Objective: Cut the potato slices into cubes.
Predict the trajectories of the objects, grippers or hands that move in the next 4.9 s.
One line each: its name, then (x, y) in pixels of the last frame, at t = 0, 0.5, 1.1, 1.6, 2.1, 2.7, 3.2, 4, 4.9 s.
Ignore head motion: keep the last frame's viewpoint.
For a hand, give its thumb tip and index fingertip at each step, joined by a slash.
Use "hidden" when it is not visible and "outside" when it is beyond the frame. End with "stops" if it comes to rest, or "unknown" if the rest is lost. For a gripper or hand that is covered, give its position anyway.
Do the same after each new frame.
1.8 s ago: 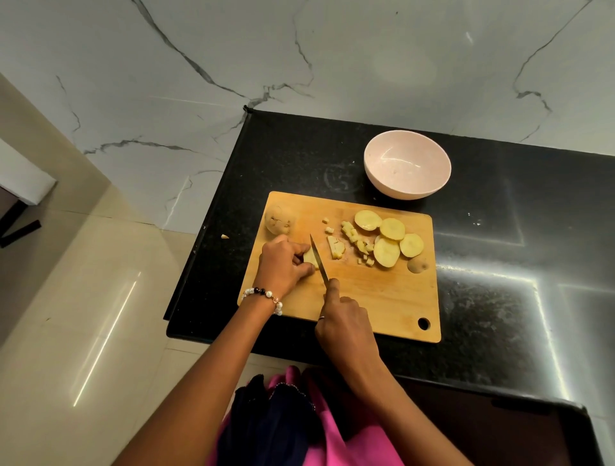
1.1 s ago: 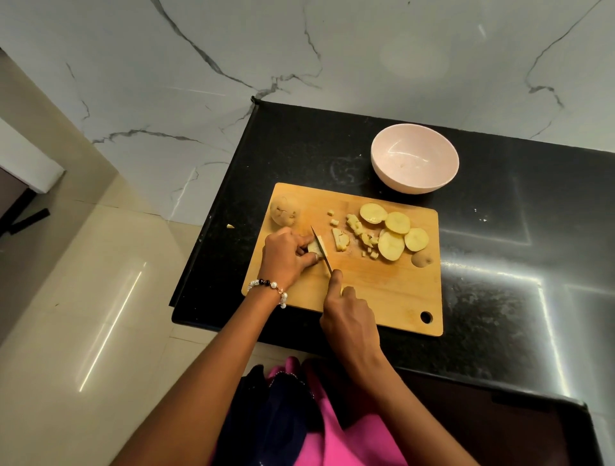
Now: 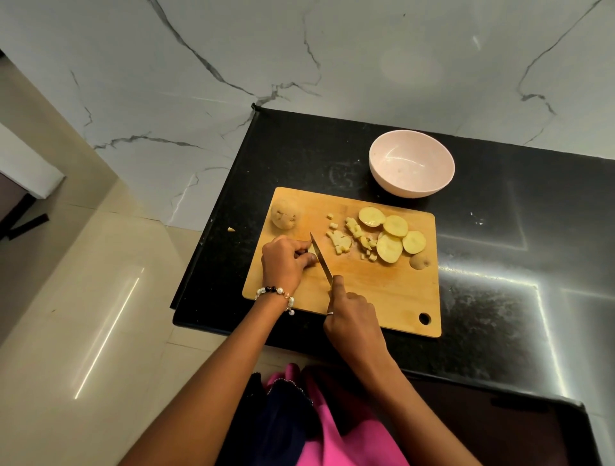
yellow-handled knife: (323, 262) (325, 274) (316, 273) (347, 239) (362, 245) (414, 236) (423, 234) (416, 241) (397, 252)
left hand: (317, 254)/(306, 239) (317, 254)/(307, 239) (284, 247)/(288, 237) (284, 248)/(292, 237) (308, 234)/(320, 221) (374, 211)/(376, 195) (380, 202)/(384, 195) (373, 201)/(367, 196) (370, 213)/(368, 202)
right hand: (337, 298)/(336, 263) (346, 345)/(345, 305) (329, 308)/(329, 274) (364, 273)/(364, 239) (388, 287)/(381, 257) (424, 269)/(427, 246) (429, 261)/(437, 241) (421, 264)/(433, 251) (403, 274)/(412, 262)

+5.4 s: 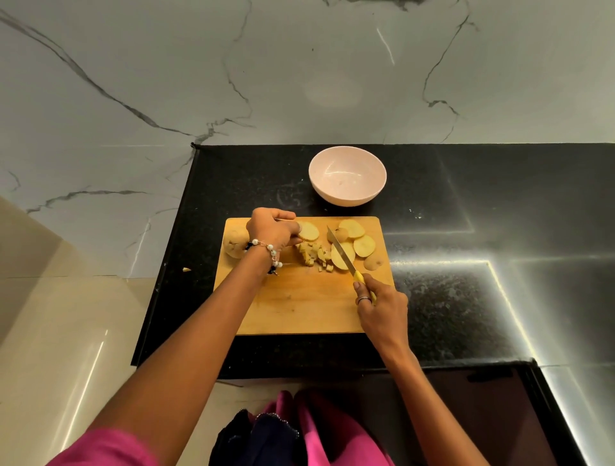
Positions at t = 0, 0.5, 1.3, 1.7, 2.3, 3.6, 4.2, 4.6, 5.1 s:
yellow-handled knife: (348, 262) (317, 290) (288, 269) (296, 287) (285, 270) (280, 271) (277, 275) (277, 273) (298, 265)
small round potato slice: (307, 231) (279, 271) stops
left hand: (299, 227)/(295, 218) (275, 270)/(276, 250) (282, 279)/(270, 245) (283, 279)/(269, 246) (282, 278)/(269, 247) (280, 277)/(259, 245) (274, 276)/(250, 245) (275, 275)/(250, 245) (276, 277)/(256, 253)
right hand: (358, 280)/(362, 267) (327, 313)/(329, 313) (308, 314)/(301, 281) (319, 362)/(312, 318) (296, 302)/(291, 266) (298, 314)/(290, 277) (293, 303)/(285, 267) (302, 346)/(294, 304) (310, 298)/(307, 260)

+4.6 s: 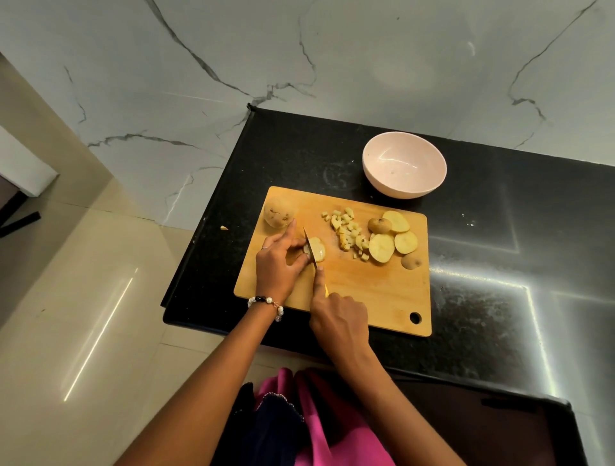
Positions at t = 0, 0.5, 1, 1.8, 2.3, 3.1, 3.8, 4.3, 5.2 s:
yellow-handled knife: (311, 251) (336, 247) (343, 255) (335, 247) (326, 242) (324, 249) (328, 243) (319, 247) (326, 242)
left hand: (309, 252)/(290, 217) (309, 254)/(295, 226) (325, 247)/(315, 227) (322, 251)/(316, 224) (324, 250)/(317, 227) (315, 251)/(311, 226) (316, 251)/(312, 228) (315, 249)/(310, 227) (312, 252)/(304, 232)
right hand: (323, 327)/(322, 285) (342, 283)/(347, 244) (351, 284)/(356, 251) (338, 286)/(343, 248) (330, 287)/(334, 248) (328, 281)/(334, 245) (337, 285)/(336, 247) (321, 281)/(325, 245) (333, 276)/(334, 238)

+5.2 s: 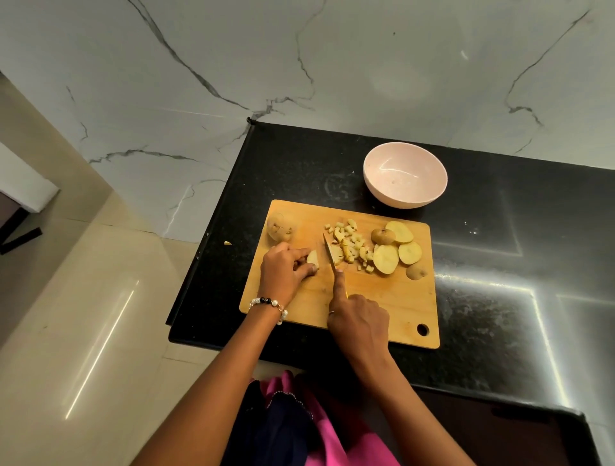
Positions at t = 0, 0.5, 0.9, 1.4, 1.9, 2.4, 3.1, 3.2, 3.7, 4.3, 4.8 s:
yellow-handled knife: (331, 256) (315, 259) (318, 272) (310, 274) (335, 243) (362, 263) (383, 256) (393, 251) (431, 257) (431, 255) (398, 266)
large oval potato slice: (385, 258) (385, 258) (385, 258) (385, 258) (385, 258) (385, 258) (385, 258) (385, 258) (391, 260) (392, 237) (346, 251)
left hand: (317, 266)/(308, 245) (312, 261)/(306, 248) (313, 260)/(306, 250) (285, 251)/(292, 238) (295, 251)/(297, 240) (314, 250)/(321, 221) (321, 249)/(332, 228) (331, 244)/(336, 231) (397, 270)/(389, 246) (385, 222)/(384, 225) (334, 249)/(336, 254)
right hand: (339, 290)/(338, 252) (321, 297)/(324, 258) (328, 319)/(328, 277) (325, 335)/(320, 291) (347, 273)/(344, 240) (382, 292)/(368, 262) (419, 289)/(405, 263) (418, 284)/(414, 262) (443, 282)/(437, 273) (441, 277)/(433, 270) (409, 291)/(407, 282)

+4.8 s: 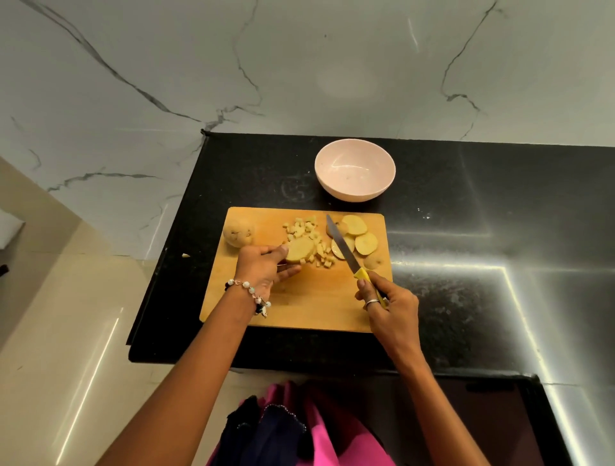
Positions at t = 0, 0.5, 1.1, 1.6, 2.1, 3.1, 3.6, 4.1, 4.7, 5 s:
yellow-handled knife: (349, 258) (338, 261) (303, 278) (290, 282) (284, 278) (283, 280) (286, 292) (281, 279) (282, 296) (281, 294)
large oval potato slice: (299, 249) (288, 246) (272, 283) (276, 277) stops
left hand: (287, 248)/(290, 253) (282, 251)/(281, 253) (267, 261)/(278, 253) (286, 283)/(268, 253) (280, 286)/(272, 259) (277, 285)/(259, 243) (278, 285)/(259, 244) (274, 290)/(259, 248) (272, 285)/(256, 248) (269, 287)/(244, 242)
right hand: (360, 280)/(360, 272) (351, 286)/(354, 273) (317, 301)/(322, 285) (298, 306)/(305, 285) (303, 331)/(302, 301) (291, 318)/(299, 298) (301, 354)/(303, 319) (289, 313)/(297, 291) (302, 371)/(301, 330) (292, 342)/(297, 313)

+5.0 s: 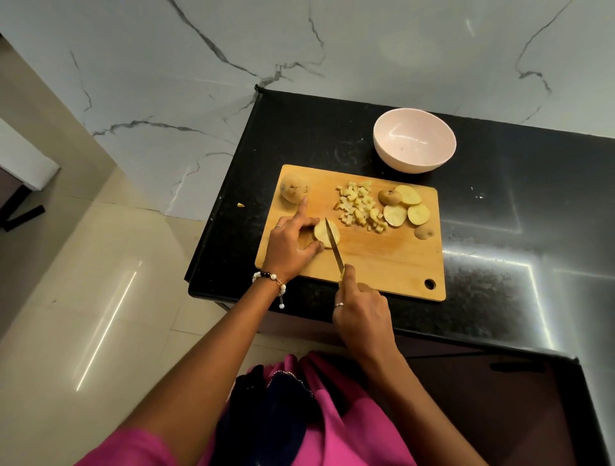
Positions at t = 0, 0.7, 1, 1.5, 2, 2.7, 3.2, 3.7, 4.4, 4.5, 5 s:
yellow-handled knife: (336, 250) (329, 250) (333, 253) (326, 239) (325, 252) (367, 240) (354, 243) (349, 242) (344, 238) stops
left hand: (322, 243)/(303, 196) (320, 236)/(292, 193) (322, 237)/(292, 192) (319, 233)/(284, 192) (317, 233)/(288, 194) (351, 237)/(313, 215) (329, 240)/(317, 198) (329, 243)/(313, 213) (324, 239)/(316, 204) (326, 238)/(320, 202) (327, 234)/(321, 203)
right hand: (343, 295)/(350, 270) (342, 315)/(344, 281) (338, 290)/(346, 261) (333, 269)/(340, 239) (336, 314)/(337, 282) (372, 268)/(377, 248) (363, 270)/(367, 250) (359, 278)/(363, 261) (352, 280)/(355, 259) (353, 287)/(357, 262) (357, 265)/(358, 233)

